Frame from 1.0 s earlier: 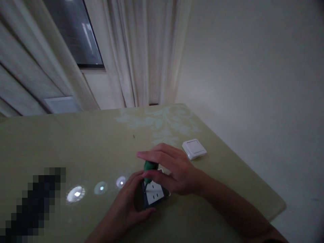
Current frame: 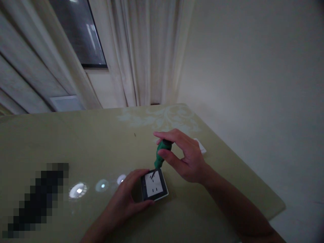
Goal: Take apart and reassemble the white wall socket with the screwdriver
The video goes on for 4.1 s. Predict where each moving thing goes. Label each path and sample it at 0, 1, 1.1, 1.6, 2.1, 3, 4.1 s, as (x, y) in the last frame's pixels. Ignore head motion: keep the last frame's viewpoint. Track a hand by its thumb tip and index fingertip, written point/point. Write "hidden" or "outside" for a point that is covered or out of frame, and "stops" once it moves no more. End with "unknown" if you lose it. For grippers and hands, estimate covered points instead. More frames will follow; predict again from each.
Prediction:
white wall socket with dark frame: (154, 185) (155, 186) (154, 186) (153, 187) (154, 192) (153, 192) (151, 192)
green-handled screwdriver: (159, 161) (159, 166) (167, 169) (163, 175) (161, 178) (171, 175) (175, 177)
left hand: (150, 198)/(149, 171) (148, 201)/(149, 172) (148, 201)/(149, 172) (149, 203)/(149, 172) (146, 204)/(151, 175) (149, 206)/(151, 181) (151, 206)/(151, 180)
right hand: (159, 154)/(154, 136) (162, 147)/(149, 138) (163, 144)/(151, 140) (154, 204)/(150, 168) (148, 187)/(150, 180) (146, 193)/(146, 187) (147, 194)/(145, 185)

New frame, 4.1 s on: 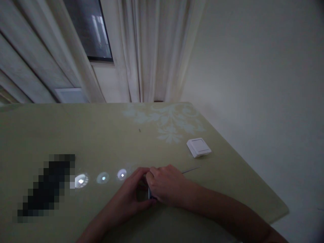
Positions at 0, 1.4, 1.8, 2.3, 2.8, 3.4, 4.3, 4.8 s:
white wall socket with dark frame: (157, 188) (164, 185) stops
green-handled screwdriver: (179, 174) (173, 166) (171, 166) (161, 171) (162, 172) (162, 171) (178, 156) (192, 168)
right hand: (151, 189)/(149, 180) (178, 149)/(175, 161) (174, 150)/(171, 161) (160, 180)/(145, 164) (164, 172)/(148, 159) (163, 175)/(146, 155) (173, 164)/(157, 152) (170, 200)/(163, 177)

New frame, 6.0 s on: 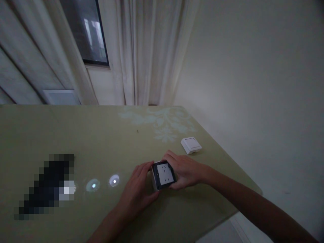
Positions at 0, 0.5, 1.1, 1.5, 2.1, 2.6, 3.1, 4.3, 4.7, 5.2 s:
white wall socket with dark frame: (164, 175) (163, 175) (158, 174) (158, 174) (159, 175) (158, 175) (158, 175) hidden (156, 174) (156, 174)
green-handled screwdriver: hidden hidden (183, 150) (162, 148) (159, 148) (154, 153) (157, 155) (154, 156) (154, 154) (151, 157)
right hand: (171, 189)/(163, 165) (170, 187)/(161, 165) (190, 125)/(184, 140) (155, 130)/(156, 142) (150, 134)/(152, 145) (152, 153)/(138, 155) (153, 155)/(139, 144) (152, 161)/(142, 149) (152, 157)/(139, 143) (149, 161)/(139, 149)

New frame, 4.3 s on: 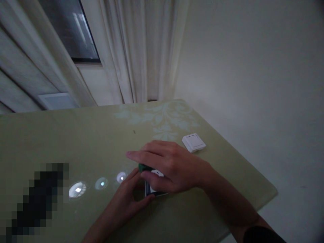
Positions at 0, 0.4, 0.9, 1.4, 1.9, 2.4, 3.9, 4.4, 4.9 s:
green-handled screwdriver: (144, 169) (143, 167) (141, 170) (142, 170) (145, 170) (145, 165) (180, 158) (179, 160) (179, 162)
right hand: (140, 178)/(129, 161) (141, 170)/(125, 155) (137, 177)/(125, 161) (142, 175)/(123, 165) (138, 178)/(125, 166) (140, 169)/(132, 162) (185, 132)/(185, 138) (180, 137)/(178, 143) (179, 138)/(177, 143)

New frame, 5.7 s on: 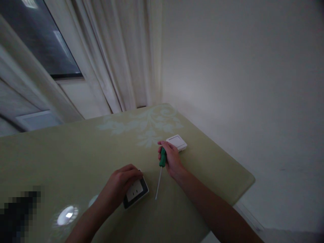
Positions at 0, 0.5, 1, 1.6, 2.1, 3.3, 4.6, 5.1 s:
green-handled screwdriver: (161, 166) (162, 166) (162, 166) (162, 166) (163, 163) (137, 160) (126, 162) (122, 165)
left hand: (139, 174)/(144, 180) (140, 177)/(143, 182) (140, 177)/(142, 182) (143, 177)/(141, 183) (143, 187)/(143, 176) (134, 197)/(134, 172) stops
right hand: (160, 140)/(158, 144) (160, 140)/(158, 143) (160, 140)/(158, 143) (160, 140)/(158, 144) (165, 136)/(163, 140) (132, 143)/(128, 146) (116, 168)/(108, 154) (118, 171)/(105, 161)

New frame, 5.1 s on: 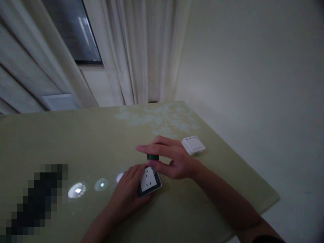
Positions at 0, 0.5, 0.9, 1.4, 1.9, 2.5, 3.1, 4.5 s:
right hand: (149, 165)/(137, 152) (152, 161)/(140, 146) (148, 168)/(138, 150) (152, 163)/(140, 142) (148, 166)/(139, 142) (150, 164)/(141, 145) (149, 165)/(140, 144) (156, 162)/(140, 147)

